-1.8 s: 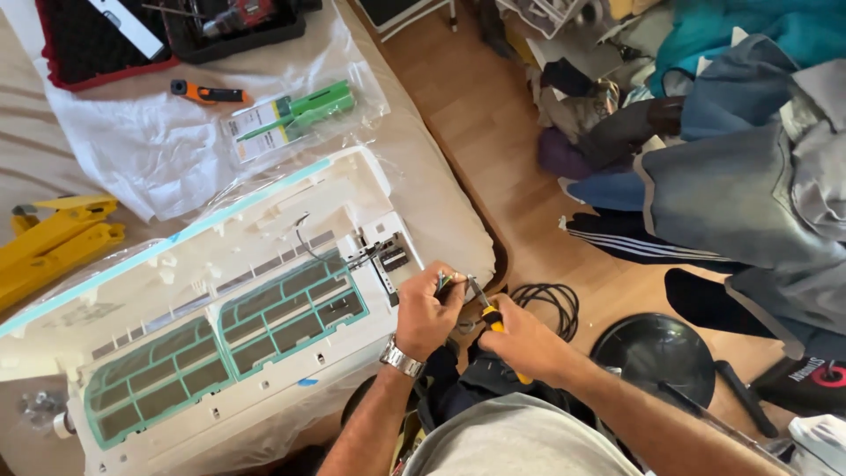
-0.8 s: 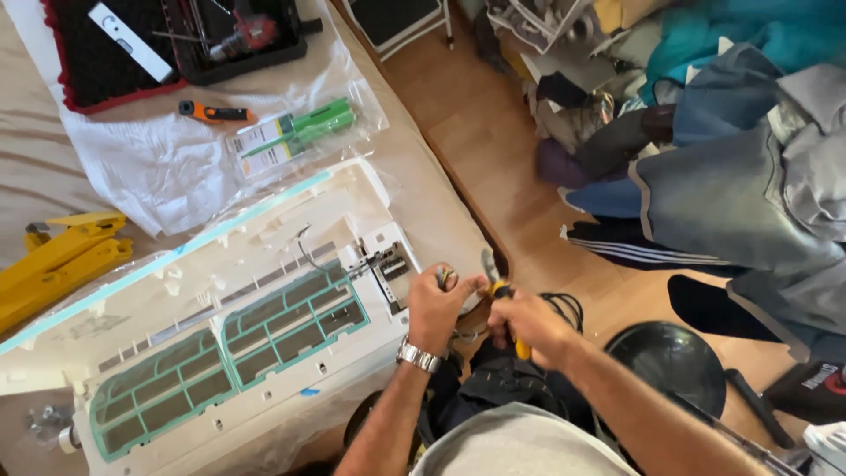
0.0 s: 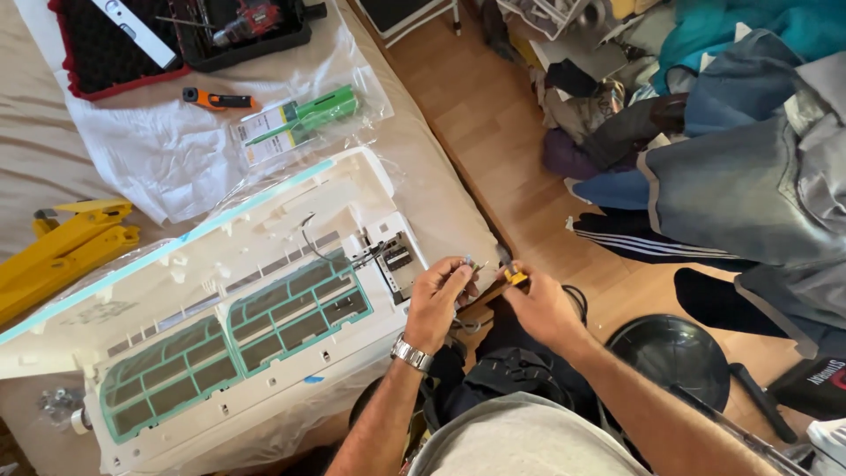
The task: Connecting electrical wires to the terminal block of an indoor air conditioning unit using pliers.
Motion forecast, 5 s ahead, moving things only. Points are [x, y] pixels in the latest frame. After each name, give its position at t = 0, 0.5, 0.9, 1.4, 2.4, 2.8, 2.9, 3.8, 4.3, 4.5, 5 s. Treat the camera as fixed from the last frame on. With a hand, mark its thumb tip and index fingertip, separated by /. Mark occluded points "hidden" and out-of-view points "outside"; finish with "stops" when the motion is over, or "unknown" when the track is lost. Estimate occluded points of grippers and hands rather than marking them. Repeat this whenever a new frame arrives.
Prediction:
yellow and black pliers: [517, 279] [498, 283] [500, 291] [493, 296] [480, 294] [498, 316] [498, 313] [502, 306] [507, 286] [507, 284] [572, 251]
cable with colored wire ends: [467, 268] [463, 280] [464, 284] [455, 283] [451, 292] [461, 291] [464, 289] [465, 293] [465, 274] [464, 273] [460, 257]
left hand: [465, 267]/[475, 271] [466, 282]/[475, 282] [468, 285]/[475, 286] [458, 285]/[463, 282] [456, 297]/[448, 298] [468, 287]/[465, 294] [470, 285]/[468, 291] [492, 298]/[463, 300] [495, 279]/[464, 285] [496, 277]/[463, 286] [479, 280]/[474, 260]
right hand: [501, 292]/[504, 269] [497, 298]/[488, 259] [504, 308]/[498, 271] [492, 308]/[486, 278] [481, 312]/[469, 281] [502, 338]/[500, 307] [501, 336]/[501, 307] [511, 330]/[485, 303] [517, 313]/[482, 287] [516, 310]/[485, 288] [560, 263]/[552, 244]

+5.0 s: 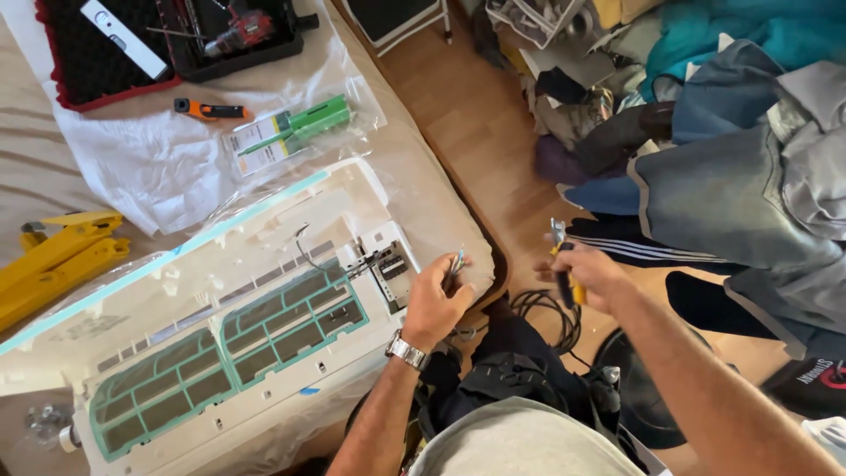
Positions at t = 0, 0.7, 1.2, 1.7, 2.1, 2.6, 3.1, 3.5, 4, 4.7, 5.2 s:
yellow and black pliers: [564, 259] [509, 288] [486, 294] [488, 296] [482, 299] [479, 296] [487, 303] [492, 309] [496, 308] [507, 299] [546, 260]
cable with colored wire ends: [455, 267] [455, 280] [448, 292] [450, 291] [444, 290] [451, 305] [444, 295] [450, 286] [459, 293] [466, 280] [463, 276]
left hand: [474, 290]/[469, 270] [464, 281]/[467, 283] [456, 290]/[459, 297] [460, 295]/[461, 298] [457, 293]/[459, 295] [460, 310]/[457, 320] [461, 298]/[454, 304] [462, 294]/[463, 301] [488, 328]/[463, 309] [499, 293]/[464, 296] [490, 291]/[480, 277]
right hand: [553, 271]/[545, 252] [497, 299]/[504, 284] [482, 307]/[480, 273] [484, 309]/[482, 279] [478, 311]/[470, 280] [486, 294]/[459, 278] [496, 320]/[482, 284] [499, 326]/[490, 293] [491, 332]/[476, 309] [493, 325]/[493, 312] [524, 268]/[526, 259]

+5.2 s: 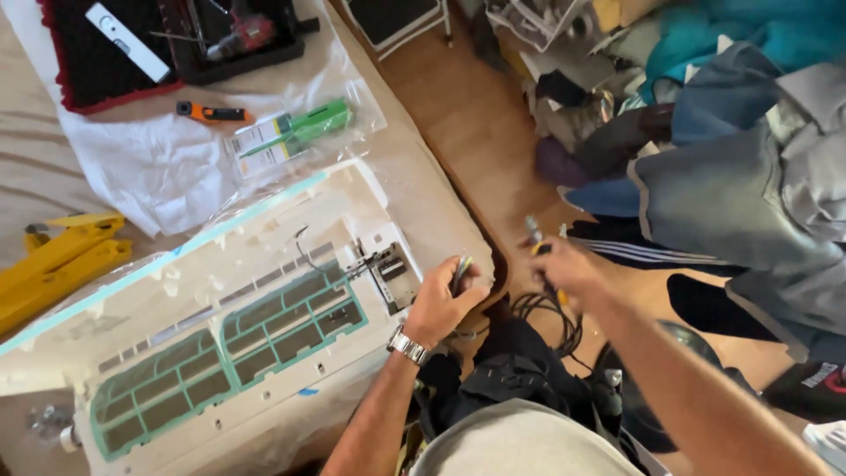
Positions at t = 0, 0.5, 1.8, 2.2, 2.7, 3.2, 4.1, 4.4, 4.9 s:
yellow and black pliers: [543, 257] [549, 254] [480, 301] [480, 301] [479, 299] [478, 299] [465, 289] [473, 296] [477, 300]
cable with colored wire ends: [460, 272] [465, 279] [450, 297] [450, 296] [448, 295] [451, 290] [440, 295] [447, 291] [451, 286]
left hand: [487, 287]/[477, 273] [464, 277]/[470, 273] [456, 296]/[462, 297] [455, 295]/[464, 296] [456, 292]/[465, 293] [449, 291]/[448, 287] [447, 298]/[449, 309] [448, 294]/[447, 287] [448, 285]/[449, 280]
right hand: [522, 265]/[523, 255] [530, 268]/[540, 256] [482, 308]/[466, 282] [481, 306]/[466, 281] [479, 305]/[462, 279] [475, 312]/[472, 267] [474, 274]/[440, 263] [487, 307]/[465, 269] [487, 321]/[478, 270]

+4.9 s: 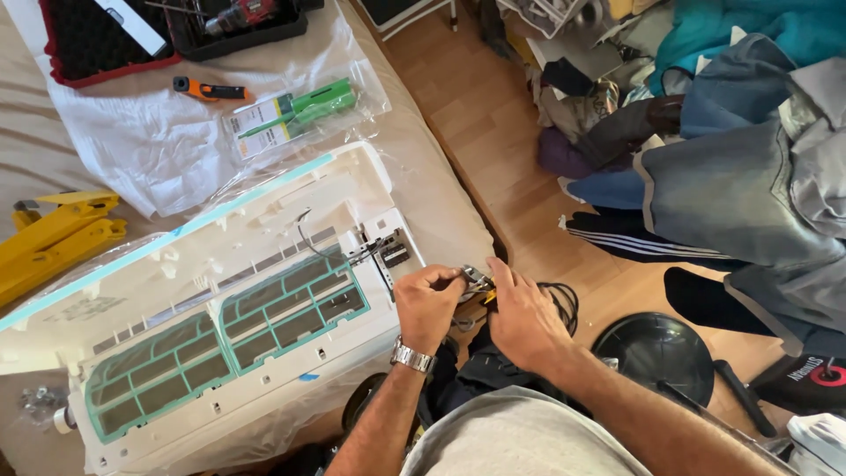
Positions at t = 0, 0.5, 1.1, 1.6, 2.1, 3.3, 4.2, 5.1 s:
yellow and black pliers: [488, 291] [492, 288] [498, 299] [520, 286] [575, 222] [487, 294] [488, 295] [488, 283]
cable with colored wire ends: [463, 276] [468, 283] [461, 289] [457, 277] [464, 258] [458, 275] [453, 279] [417, 286]
left hand: [459, 275]/[460, 270] [460, 281]/[470, 285] [493, 291]/[459, 299] [499, 274]/[456, 289] [461, 262]/[470, 259] [457, 278]/[464, 275] [450, 278]/[453, 279] [441, 281]/[436, 274]
right hand: [498, 312]/[490, 261] [504, 302]/[488, 258] [514, 334]/[478, 288] [515, 328]/[494, 289] [577, 237]/[560, 217] [493, 311]/[472, 271] [493, 309]/[470, 275] [492, 302]/[471, 268]

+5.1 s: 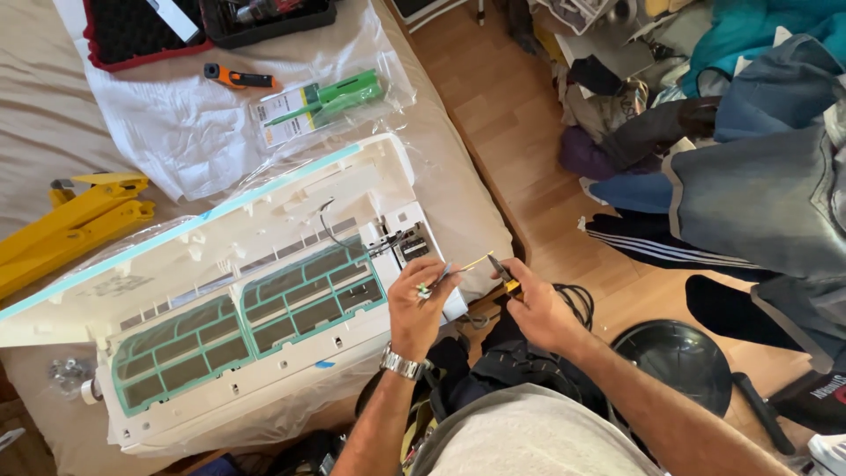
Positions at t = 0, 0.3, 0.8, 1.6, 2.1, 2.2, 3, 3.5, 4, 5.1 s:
yellow and black pliers: [509, 280] [508, 279] [504, 277] [480, 260] [507, 312] [506, 307] [501, 292] [508, 287] [504, 286] [587, 247]
cable with colored wire ends: [438, 280] [433, 304] [416, 298] [470, 307] [461, 264] [465, 263] [456, 264] [482, 261] stops
left hand: [462, 276]/[457, 269] [455, 310]/[436, 317] [444, 290]/[438, 286] [459, 328]/[451, 323] [479, 298]/[473, 300] [483, 293]/[474, 296] [475, 279]/[467, 282] [499, 304]/[505, 296] [493, 289]/[492, 274] [499, 272]/[490, 254]
right hand: [513, 300]/[492, 264] [515, 303]/[496, 275] [506, 301]/[490, 277] [501, 273]/[465, 244] [528, 326]/[505, 292] [527, 314]/[505, 284] [504, 302]/[494, 280] [506, 298]/[498, 285] [510, 301]/[496, 285] [560, 252]/[566, 260]

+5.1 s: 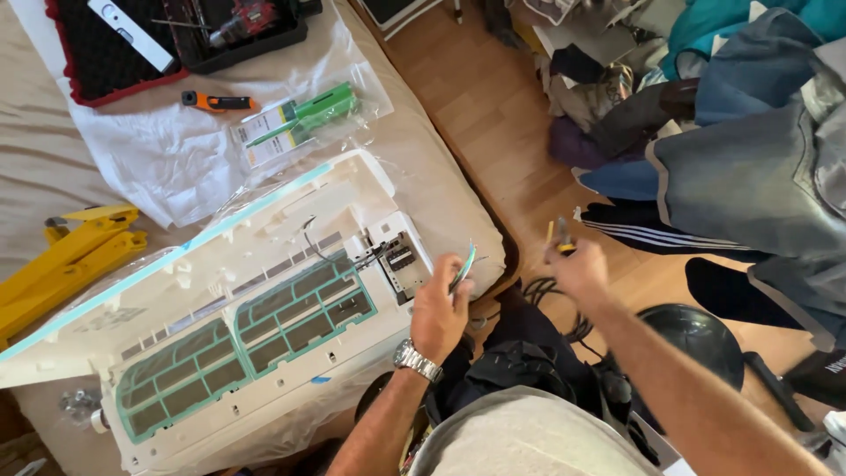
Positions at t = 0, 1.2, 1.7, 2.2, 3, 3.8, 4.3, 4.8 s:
yellow and black pliers: [566, 246] [490, 291] [482, 294] [480, 298] [494, 313] [491, 306] [488, 294] [486, 287]
cable with colored wire ends: [464, 270] [443, 288] [441, 288] [439, 288] [449, 279] stops
left hand: [473, 281]/[463, 263] [444, 299]/[440, 292] [447, 303]/[436, 284] [448, 305]/[428, 284] [457, 304]/[444, 282] [467, 302]/[456, 282] [453, 287]/[457, 289] [448, 292]/[455, 302]
right hand: [539, 253]/[547, 260] [449, 295]/[456, 287] [441, 299]/[450, 291] [438, 295]/[445, 295] [500, 327]/[489, 277] [498, 326]/[497, 268] [483, 308]/[483, 283] [490, 285]/[478, 268]

